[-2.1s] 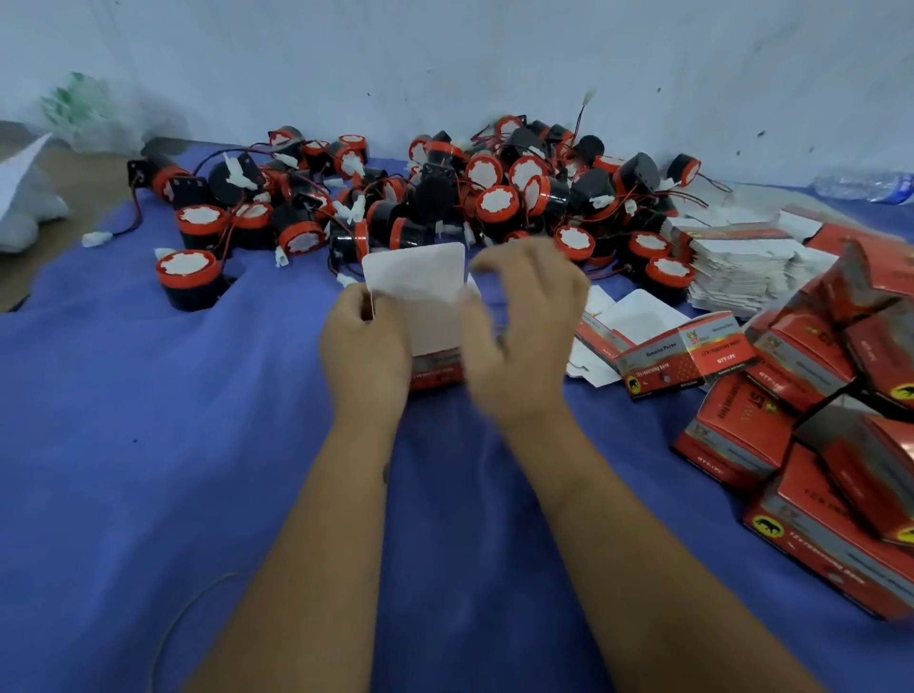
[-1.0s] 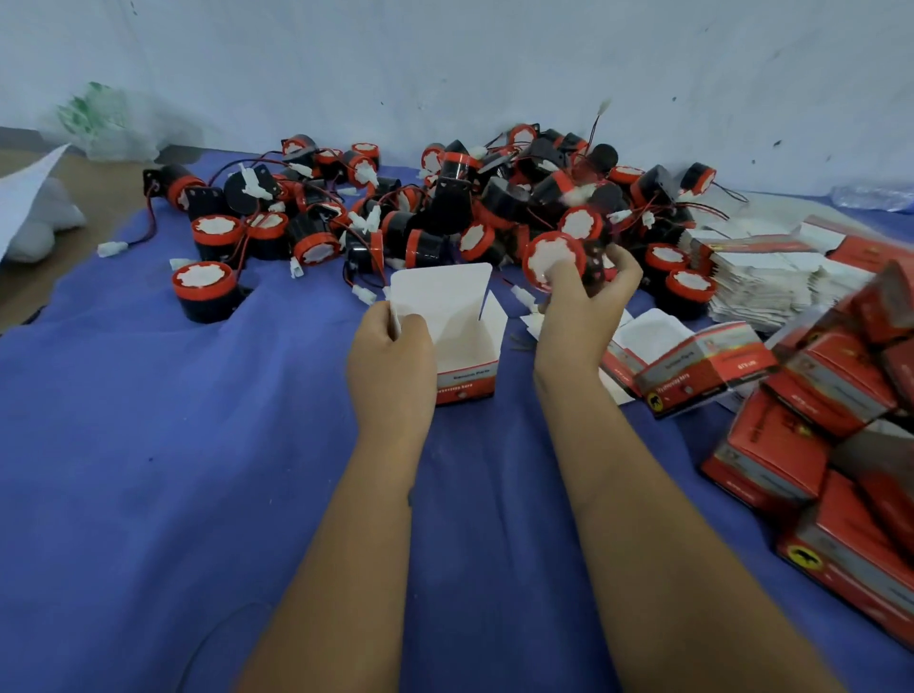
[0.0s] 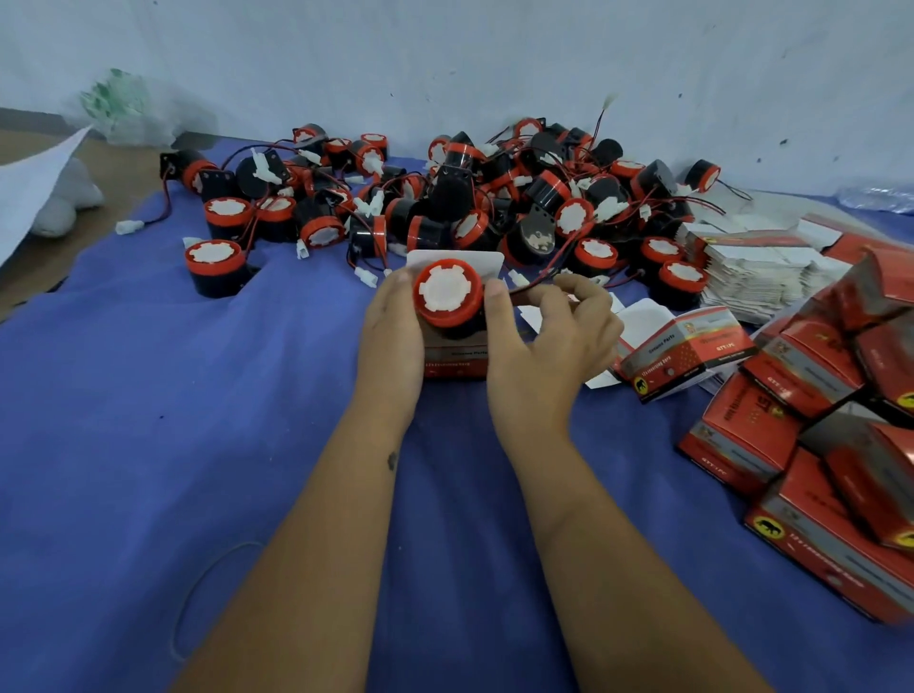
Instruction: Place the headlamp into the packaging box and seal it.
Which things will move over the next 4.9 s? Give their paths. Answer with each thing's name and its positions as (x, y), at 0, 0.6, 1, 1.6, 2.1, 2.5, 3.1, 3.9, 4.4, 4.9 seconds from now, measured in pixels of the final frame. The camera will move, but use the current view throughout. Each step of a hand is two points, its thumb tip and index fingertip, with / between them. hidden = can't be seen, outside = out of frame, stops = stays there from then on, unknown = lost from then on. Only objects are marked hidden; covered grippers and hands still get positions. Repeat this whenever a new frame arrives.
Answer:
red cardboard packaging box: (454, 343) (456, 339) (458, 337) (460, 338) (466, 342) (467, 343) (471, 344) stops
red and black headlamp: (450, 296) (449, 320) (440, 325) (440, 323) (448, 325) (450, 328) stops
left hand: (409, 272)/(440, 268) (445, 303)/(446, 268) (450, 314)/(437, 266) (457, 312)/(440, 268) (457, 320)/(459, 266) (463, 319)/(457, 269) (462, 322)/(461, 276) (475, 313)/(463, 279) (481, 304)/(466, 281) (470, 319)/(473, 282)
right hand: (490, 284)/(504, 305) (486, 320)/(495, 327) (495, 287)/(490, 284) (490, 309)/(464, 300) (494, 288)/(493, 279) (477, 310)/(486, 302) (507, 313)/(494, 297) (517, 303)/(497, 277) (506, 311)/(490, 281) (486, 321)/(515, 274)

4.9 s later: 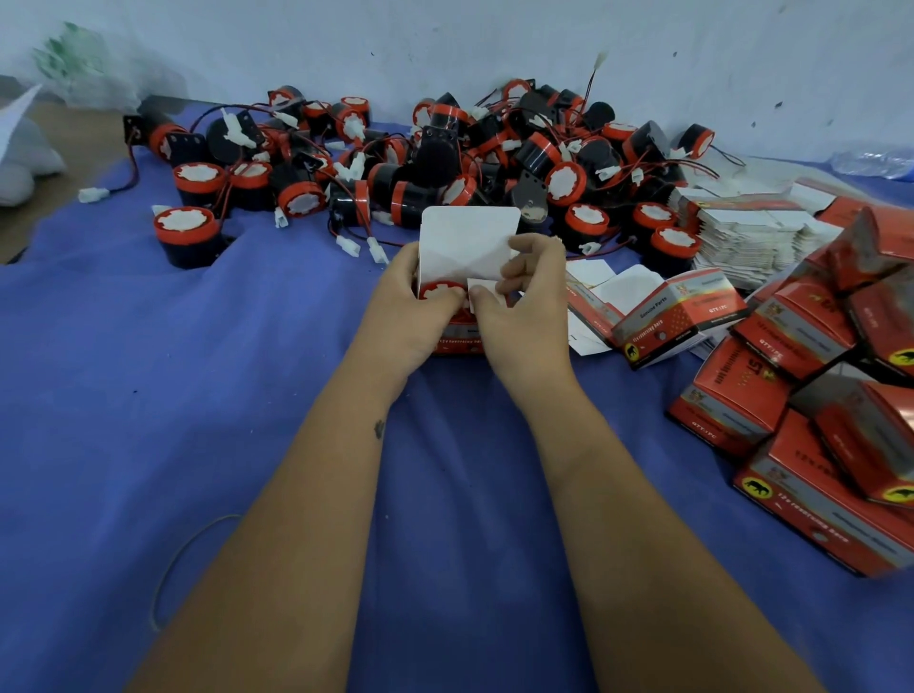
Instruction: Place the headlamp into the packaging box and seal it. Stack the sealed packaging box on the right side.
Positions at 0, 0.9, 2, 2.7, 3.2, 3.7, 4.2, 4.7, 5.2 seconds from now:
red cardboard packaging box: (463, 312) (458, 323) (451, 316) (450, 304) (454, 301) (481, 273) (651, 239) (746, 297) (746, 297)
red cardboard packaging box: hidden hidden hidden hidden hidden hidden hidden (572, 293) (541, 245)
small bunch of flat folded boxes: (600, 303) (600, 303) (600, 303) (600, 303) (600, 303) (600, 303) (600, 303) (600, 303) (564, 246)
left hand: (458, 286)/(459, 247) (431, 294)/(454, 278) (442, 299)/(450, 260) (419, 288)/(459, 269) (423, 309)/(447, 267) (417, 286)/(445, 224) (452, 326)/(472, 305) (459, 325)/(478, 308) (461, 323)/(475, 297)
right hand: (473, 288)/(504, 238) (503, 307)/(475, 282) (457, 291)/(452, 267) (461, 322)/(456, 278) (473, 324)/(452, 284) (464, 291)/(490, 253) (629, 254)/(667, 258) (619, 273)/(623, 271) (579, 261)/(585, 292)

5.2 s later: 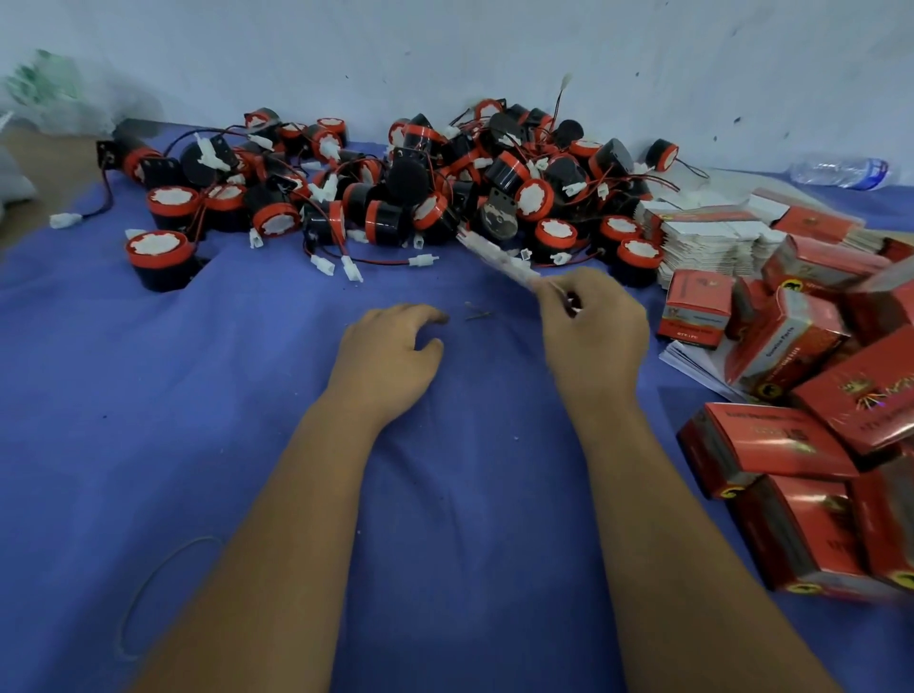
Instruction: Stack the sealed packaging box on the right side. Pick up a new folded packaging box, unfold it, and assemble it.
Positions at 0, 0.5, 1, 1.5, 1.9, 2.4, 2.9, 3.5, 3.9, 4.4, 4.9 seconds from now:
red cardboard packaging box: (507, 261) (480, 284) (518, 243) (493, 252) (428, 256) (424, 285) (442, 273) (495, 294) (441, 303) (454, 312) (454, 319)
small bunch of flat folded boxes: (513, 267) (523, 296) (512, 296) (526, 307) (578, 312) stops
left hand: (433, 338)/(447, 312) (457, 295)/(486, 282) (512, 329)/(522, 306) (488, 320)/(491, 296) (370, 276)/(386, 264) (366, 253)/(378, 223) (369, 260)/(392, 237) (507, 325)/(484, 246) (426, 239)/(418, 238) (386, 239)/(432, 219) (422, 284)/(438, 235)
right hand: (544, 276)/(550, 305) (502, 303)/(494, 306) (566, 247)/(557, 246) (594, 245)/(581, 247) (459, 313)/(467, 306) (434, 323)/(431, 316) (484, 316)/(473, 299) (545, 284)/(536, 277) (478, 253)/(471, 241) (482, 299)/(473, 246) (479, 292)/(469, 246)

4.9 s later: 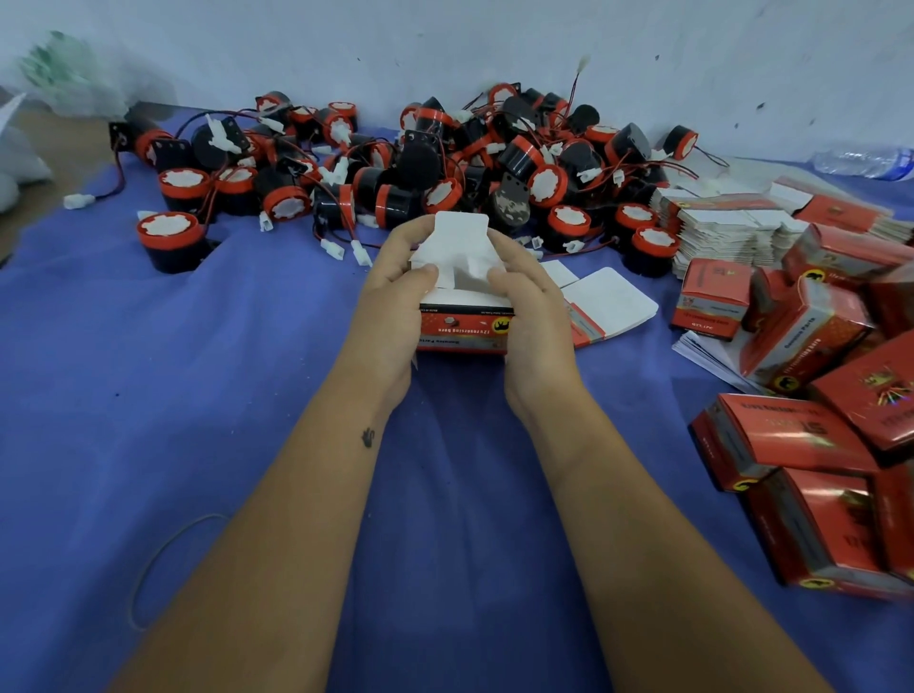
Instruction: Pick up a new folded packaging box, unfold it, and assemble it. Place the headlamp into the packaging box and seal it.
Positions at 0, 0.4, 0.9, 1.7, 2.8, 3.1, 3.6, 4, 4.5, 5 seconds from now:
red cardboard packaging box: (464, 304) (462, 310) (459, 309) (436, 293) (414, 281) (417, 279) (420, 278) (410, 273) (418, 275) (427, 298)
red and black headlamp: (508, 209) (508, 209) (508, 209) (508, 209) (508, 209) (495, 199) (485, 211) (495, 254) (485, 224) (417, 281)
left hand: (432, 268)/(449, 217) (442, 271)/(475, 268) (435, 295)/(452, 242) (375, 227)/(449, 234) (415, 328)/(378, 266) (416, 325)/(392, 256) (418, 319)/(385, 249) (415, 317)/(375, 256) (414, 319)/(385, 259) (427, 340)/(406, 266)
right hand: (489, 277)/(481, 229) (479, 284)/(476, 275) (468, 304)/(466, 242) (482, 224)/(495, 209) (510, 251)/(533, 222) (490, 189)/(520, 149) (458, 212)/(501, 172) (484, 237)/(534, 222) (462, 250)/(505, 212) (466, 279)/(444, 266)

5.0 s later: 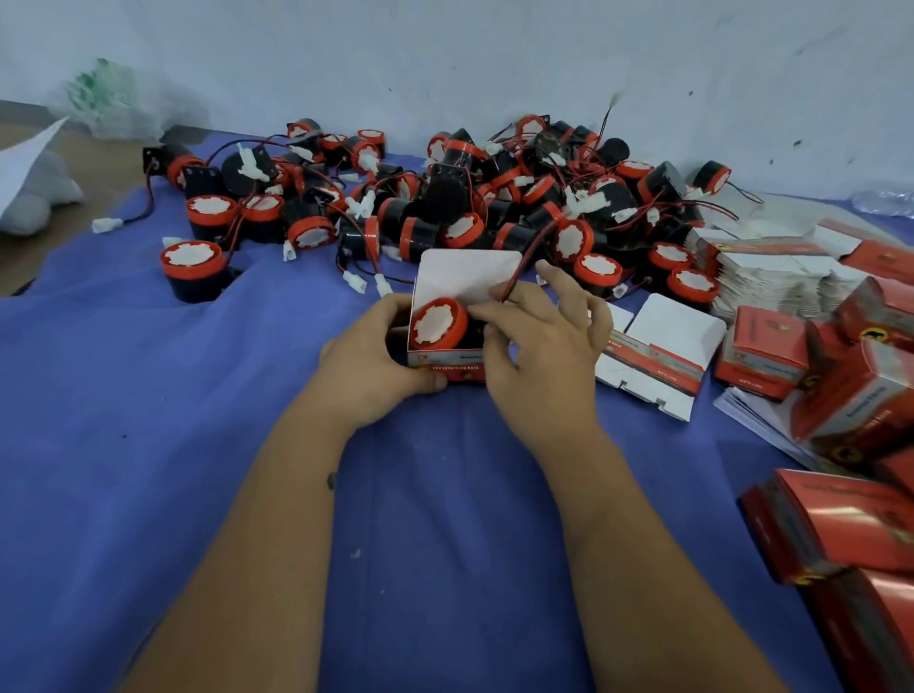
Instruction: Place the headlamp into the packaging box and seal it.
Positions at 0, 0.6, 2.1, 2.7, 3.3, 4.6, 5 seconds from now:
red cardboard packaging box: (451, 340) (467, 342) (461, 345) (458, 348) (461, 348) (468, 351) (473, 352)
left hand: (450, 385)/(431, 305) (452, 317)/(444, 295) (443, 317)/(448, 298) (442, 299)/(453, 288) (417, 287)/(444, 272) (457, 325)/(455, 257) (454, 314)/(446, 265)
right hand: (496, 324)/(472, 309) (516, 288)/(568, 240) (497, 322)/(491, 305) (476, 322)/(466, 318) (503, 319)/(485, 290) (480, 310)/(510, 288) (509, 321)/(478, 323)

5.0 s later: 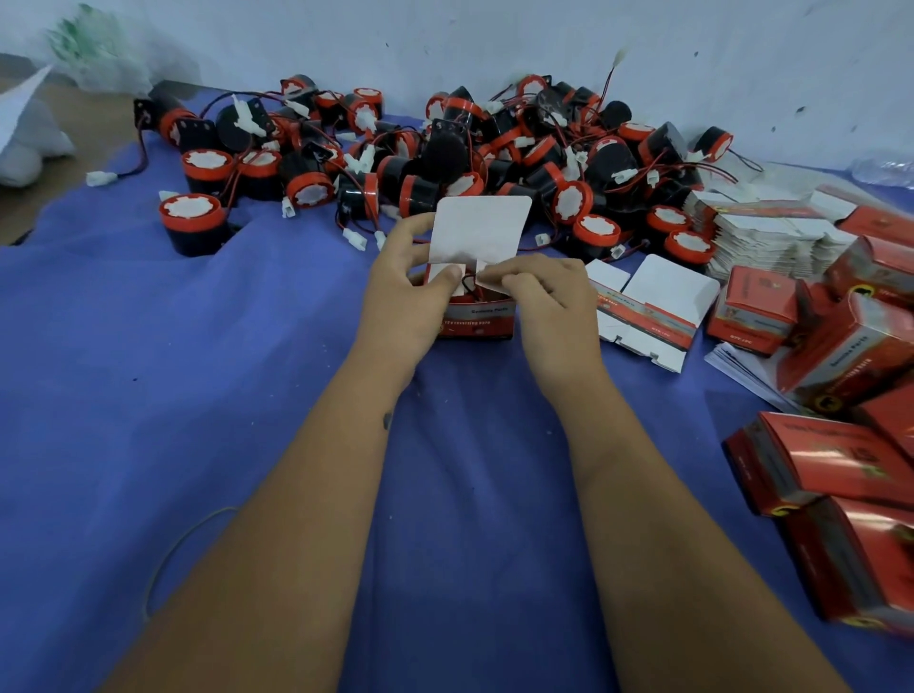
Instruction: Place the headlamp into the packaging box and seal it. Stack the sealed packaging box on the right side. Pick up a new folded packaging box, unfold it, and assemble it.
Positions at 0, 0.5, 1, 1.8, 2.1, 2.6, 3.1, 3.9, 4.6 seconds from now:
red cardboard packaging box: (474, 297) (474, 303) (463, 304) (462, 308) (468, 297) (473, 288) (330, 295) (294, 301) (294, 301)
small bunch of flat folded boxes: (647, 313) (647, 313) (647, 313) (647, 313) (647, 313) (647, 313) (639, 304) (572, 316) (537, 293)
flat folded red and white box: hidden hidden hidden (647, 309) (647, 309) (647, 309) (639, 301) (568, 313) (503, 229)
left hand: (455, 268)/(447, 218) (456, 280)/(452, 270) (449, 311)/(457, 261) (449, 292)/(464, 264) (457, 312)/(466, 257) (454, 276)/(466, 275) (416, 301)/(444, 280) (520, 325)/(542, 299) (463, 242)/(466, 250)
right hand: (509, 273)/(478, 274) (539, 248)/(526, 240) (472, 313)/(469, 269) (485, 309)/(476, 274) (488, 312)/(485, 264) (490, 307)/(476, 275) (581, 317)/(603, 279) (540, 286)/(541, 252) (577, 279)/(669, 264)

